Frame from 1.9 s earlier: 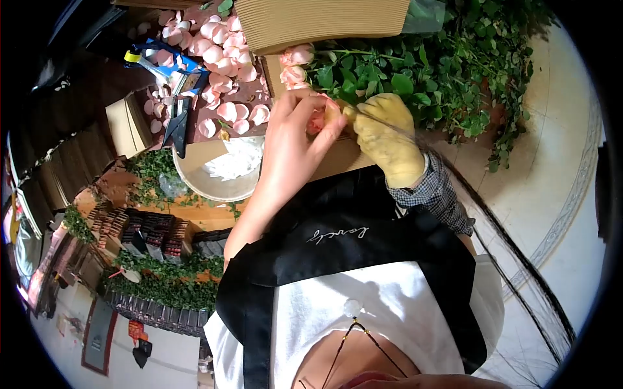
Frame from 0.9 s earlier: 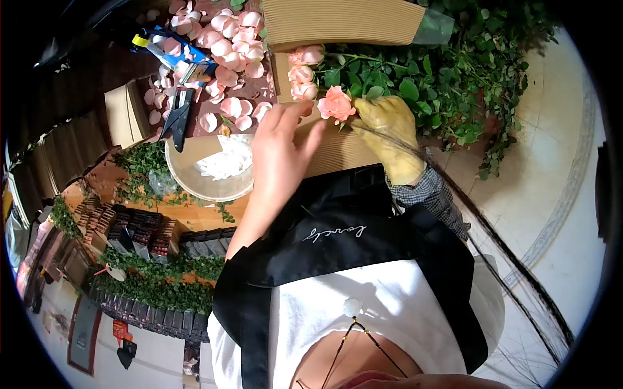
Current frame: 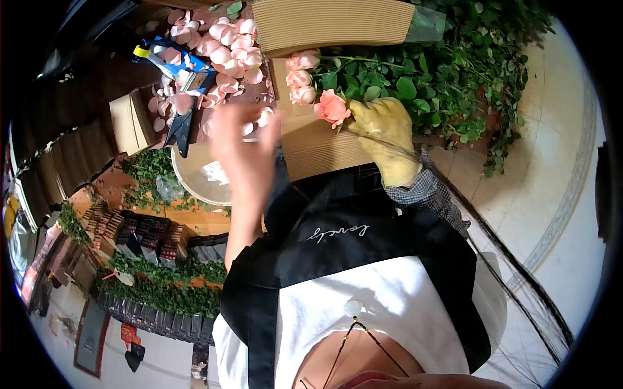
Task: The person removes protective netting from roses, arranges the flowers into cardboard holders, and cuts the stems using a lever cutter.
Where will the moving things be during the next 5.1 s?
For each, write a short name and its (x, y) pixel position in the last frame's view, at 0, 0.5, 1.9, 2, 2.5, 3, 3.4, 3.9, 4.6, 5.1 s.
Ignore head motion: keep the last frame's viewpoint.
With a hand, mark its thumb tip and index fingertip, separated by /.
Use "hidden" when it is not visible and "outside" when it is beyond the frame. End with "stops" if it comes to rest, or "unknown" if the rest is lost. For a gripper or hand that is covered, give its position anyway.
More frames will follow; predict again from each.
pink rose with leafy stem: (332, 108) (329, 109) (317, 72) (315, 72) (305, 88) (311, 89) (309, 85) (307, 86) (312, 85) (305, 83)
left hand: (284, 115)/(265, 109) (342, 127)/(339, 118) (257, 126)/(251, 118) (257, 125)/(252, 116) (283, 98)/(282, 89) (300, 97)/(296, 83) (297, 94)/(294, 86) (293, 89)/(291, 82) (246, 87)/(225, 77) (293, 91)/(287, 85)
right hand: (351, 120)/(352, 107) (357, 117)/(351, 110) (324, 80)/(319, 70) (323, 81)/(319, 71) (319, 92)/(311, 81) (331, 91)/(319, 77) (332, 90)/(322, 78) (321, 84)/(315, 77) stops

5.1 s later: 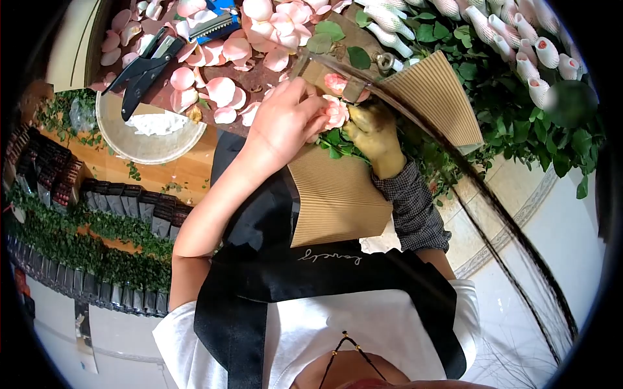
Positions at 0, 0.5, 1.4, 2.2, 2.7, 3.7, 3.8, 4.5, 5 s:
pink rose with leafy stem: (334, 112) (333, 106) (370, 103) (407, 189) (399, 186) (391, 176) (388, 178) (381, 168) (384, 176)
left hand: (323, 119)/(321, 107) (299, 97)/(288, 98) (335, 119)/(334, 103) (381, 197)/(393, 188) (361, 208)/(375, 193) (372, 187)/(377, 170) (372, 183)/(377, 168) (358, 155)/(360, 129) (370, 200)/(375, 195)
right hand: (343, 122)/(338, 103) (343, 124)/(342, 109) (382, 121)/(385, 113) (389, 185)/(409, 164) (382, 186)/(400, 164) (373, 176)/(392, 155) stops

